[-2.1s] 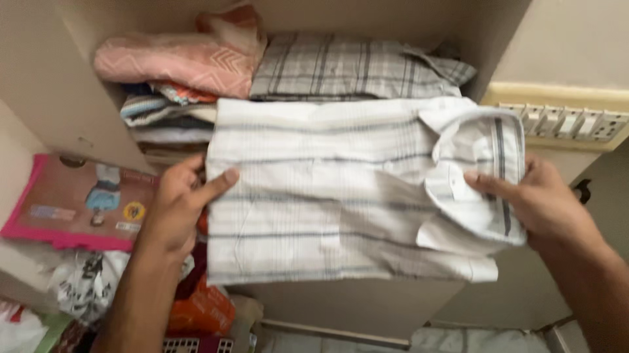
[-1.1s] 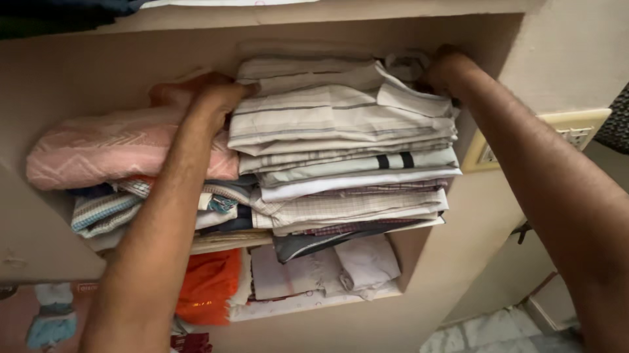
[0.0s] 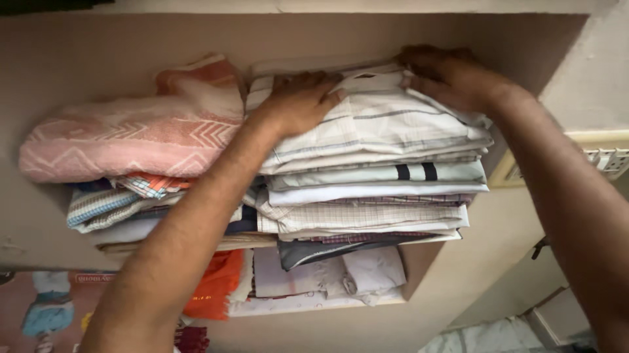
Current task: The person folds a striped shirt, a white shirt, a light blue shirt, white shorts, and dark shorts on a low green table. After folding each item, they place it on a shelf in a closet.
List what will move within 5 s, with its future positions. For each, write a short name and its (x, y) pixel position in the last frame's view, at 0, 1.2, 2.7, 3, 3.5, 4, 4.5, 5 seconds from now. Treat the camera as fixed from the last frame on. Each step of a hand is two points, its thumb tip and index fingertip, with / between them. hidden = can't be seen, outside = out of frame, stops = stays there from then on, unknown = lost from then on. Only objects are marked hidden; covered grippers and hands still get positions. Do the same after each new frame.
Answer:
white striped shirt: (369, 118) (362, 134) hidden hidden hidden hidden hidden hidden
left hand: (342, 93)/(337, 76) (351, 129)/(343, 94) outside outside unknown
right hand: (403, 83)/(402, 58) (376, 124)/(377, 89) unknown

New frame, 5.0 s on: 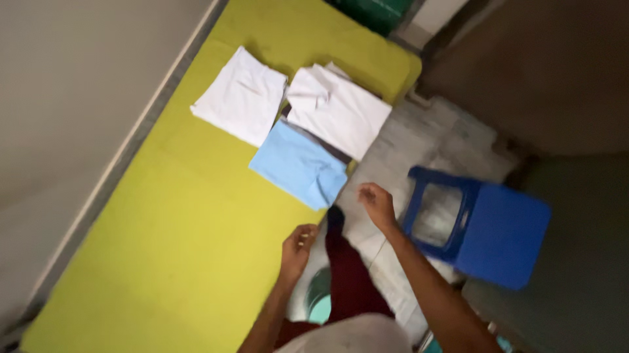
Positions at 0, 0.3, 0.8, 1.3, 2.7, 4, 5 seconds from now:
plain white collared shirt: (337, 110) (337, 110) (332, 100) (340, 99) (228, 183) outside outside
left hand: (312, 235)/(314, 229) (336, 211)/(337, 207) (333, 197)/(334, 194) (351, 201)/(354, 200) (181, 202)/(197, 164) outside outside
right hand: (360, 194)/(359, 189) (370, 154)/(370, 150) (365, 135)/(367, 136) (372, 134)/(373, 137) (327, 176)/(328, 173) (126, 276)/(124, 273) outside

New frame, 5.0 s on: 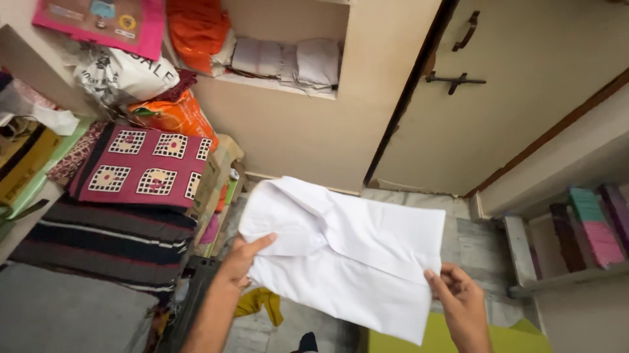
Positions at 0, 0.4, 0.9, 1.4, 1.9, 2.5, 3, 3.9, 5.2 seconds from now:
plain white collared shirt: (342, 255) (289, 198) (280, 126) outside outside outside outside stops
left hand: (275, 240)/(274, 221) (216, 197)/(213, 175) (209, 123)/(205, 112) outside outside outside outside outside (227, 1)/outside
right hand: (431, 278)/(430, 275) (383, 203)/(381, 199) (365, 128)/(364, 126) (348, 6)/(349, 6) outside outside outside outside (245, 1)/outside

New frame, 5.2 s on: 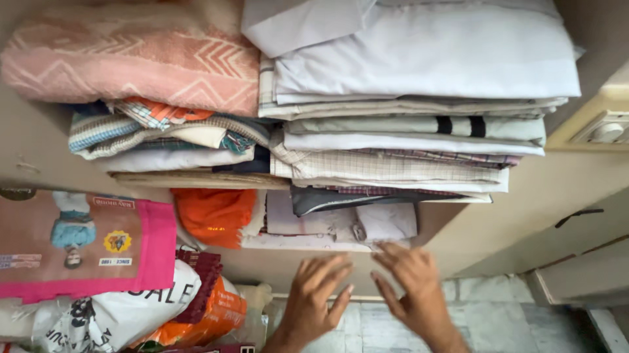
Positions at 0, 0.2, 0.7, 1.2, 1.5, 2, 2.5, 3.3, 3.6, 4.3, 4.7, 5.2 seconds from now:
left hand: (348, 289)/(350, 268) (333, 322)/(332, 301) outside outside outside outside unknown
right hand: (376, 277)/(375, 253) (363, 318)/(362, 300) (312, 351)/(305, 341) outside outside outside outside unknown

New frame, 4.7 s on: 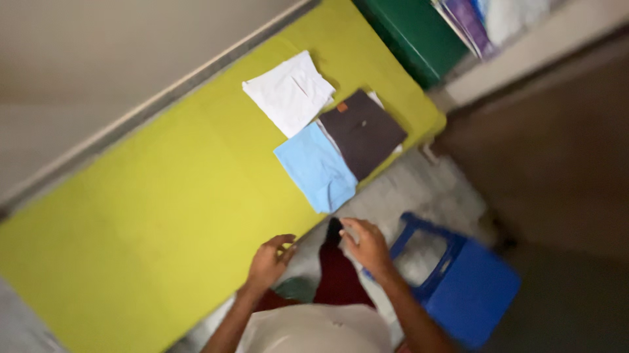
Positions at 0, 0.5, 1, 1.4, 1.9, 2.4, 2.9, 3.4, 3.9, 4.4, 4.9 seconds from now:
light blue shirt: (316, 168) (316, 168) (316, 168) (324, 150) (345, 129) (356, 133) (417, 255) (369, 291) (320, 261) (257, 251) (189, 261)
left hand: (293, 247)/(291, 237) (302, 199)/(297, 196) (310, 146)/(295, 137) (309, 141)/(302, 138) (343, 147)/(337, 140) (339, 150)/(333, 148) (313, 293)/(298, 267) (282, 343)/(272, 317) (263, 303)/(247, 304) (232, 293)/(206, 273) (193, 291)/(164, 288)
right hand: (342, 233)/(343, 220) (345, 170)/(341, 163) (353, 169)/(349, 163) (359, 171)/(355, 165) (332, 203)/(325, 191) (324, 168)/(315, 153) (423, 183)/(377, 172) (405, 205)/(374, 209) (351, 208)/(338, 192) (302, 183)/(291, 166) (250, 176)/(238, 161)

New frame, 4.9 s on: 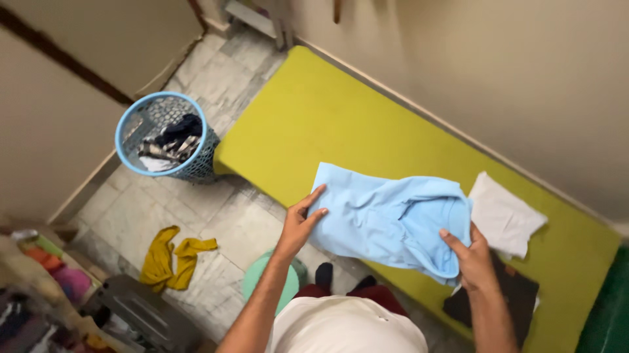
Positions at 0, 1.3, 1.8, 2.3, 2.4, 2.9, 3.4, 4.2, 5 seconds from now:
light blue shirt: (388, 221) (186, 95) outside outside outside outside outside outside outside
left hand: (327, 213)/(323, 188) (207, 161)/(186, 146) (63, 196)/(29, 189) outside outside outside outside outside outside
right hand: (442, 233)/(448, 216) (271, 103)/(260, 75) (127, 109)/(111, 80) (21, 120)/outside outside outside outside outside outside

